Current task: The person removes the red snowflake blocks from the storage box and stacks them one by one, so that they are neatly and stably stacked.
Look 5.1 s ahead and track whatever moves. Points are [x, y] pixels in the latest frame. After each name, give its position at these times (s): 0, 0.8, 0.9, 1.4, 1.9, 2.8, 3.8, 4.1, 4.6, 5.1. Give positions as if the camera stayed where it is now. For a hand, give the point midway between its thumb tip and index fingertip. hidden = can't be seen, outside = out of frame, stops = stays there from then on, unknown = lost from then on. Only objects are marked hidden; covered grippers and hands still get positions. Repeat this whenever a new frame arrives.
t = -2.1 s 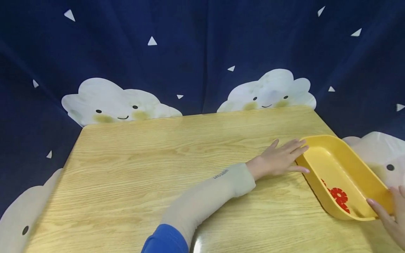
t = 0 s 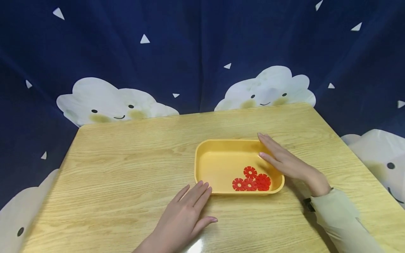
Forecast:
yellow plastic storage box: [239, 167] [223, 171] stops
red snowflake block: [250, 185] [250, 185] [250, 185] [250, 185] [236, 185] [216, 170] [148, 176] stops
left hand: [215, 203] [203, 210] [204, 206] [233, 183] [240, 187] [219, 172] [151, 176] [149, 178] [157, 171] [211, 176]

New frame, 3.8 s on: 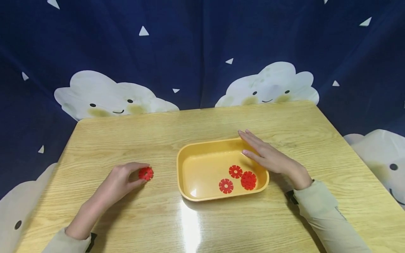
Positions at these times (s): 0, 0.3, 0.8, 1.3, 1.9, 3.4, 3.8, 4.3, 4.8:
red snowflake block: [226, 186] [226, 186] [226, 186] [226, 186] [226, 187] [225, 184] [212, 175] [168, 164] [144, 173]
left hand: [149, 173] [147, 175] [156, 168] [210, 174] [230, 185] [228, 182] [214, 174] [171, 162] [147, 172]

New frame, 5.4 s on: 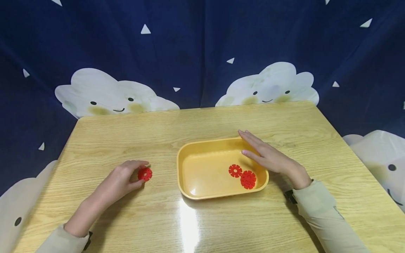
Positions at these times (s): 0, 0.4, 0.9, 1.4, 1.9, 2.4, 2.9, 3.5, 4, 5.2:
red snowflake block: [235, 171] [235, 171] [235, 171] [235, 171] [235, 171] [235, 171] [234, 172] [222, 166] [182, 161] [145, 175]
left hand: [148, 172] [149, 170] [184, 164] [225, 165] [237, 167] [237, 169] [236, 170] [223, 164] [181, 160] [145, 174]

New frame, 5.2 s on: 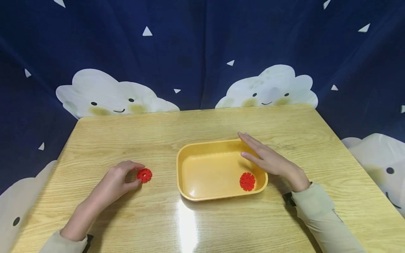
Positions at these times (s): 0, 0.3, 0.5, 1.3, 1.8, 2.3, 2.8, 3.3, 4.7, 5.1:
red snowflake block: [247, 181] [247, 181] [247, 181] [247, 181] [247, 181] [247, 181] [248, 181] [248, 180] [185, 165] [156, 165]
left hand: [145, 174] [144, 174] [145, 172] [204, 165] [236, 173] [248, 175] [249, 177] [249, 177] [184, 165] [155, 166]

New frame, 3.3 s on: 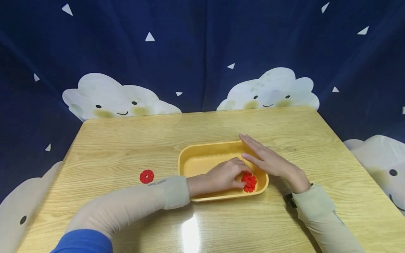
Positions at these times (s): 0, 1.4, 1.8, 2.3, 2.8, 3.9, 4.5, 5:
red snowflake block: [249, 181] [186, 166] [157, 166] [147, 174] stops
left hand: [250, 178] [185, 165] [157, 167] [146, 175] [146, 176] [225, 173] [251, 181] [250, 183]

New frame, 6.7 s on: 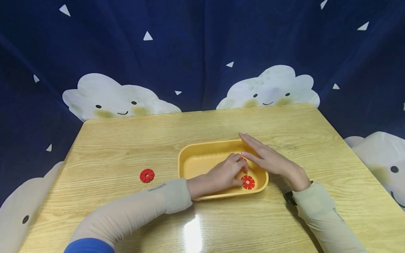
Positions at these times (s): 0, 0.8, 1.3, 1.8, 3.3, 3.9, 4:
red snowflake block: [244, 162] [240, 168] [241, 172] stops
left hand: [246, 177] [243, 169] [242, 171] stops

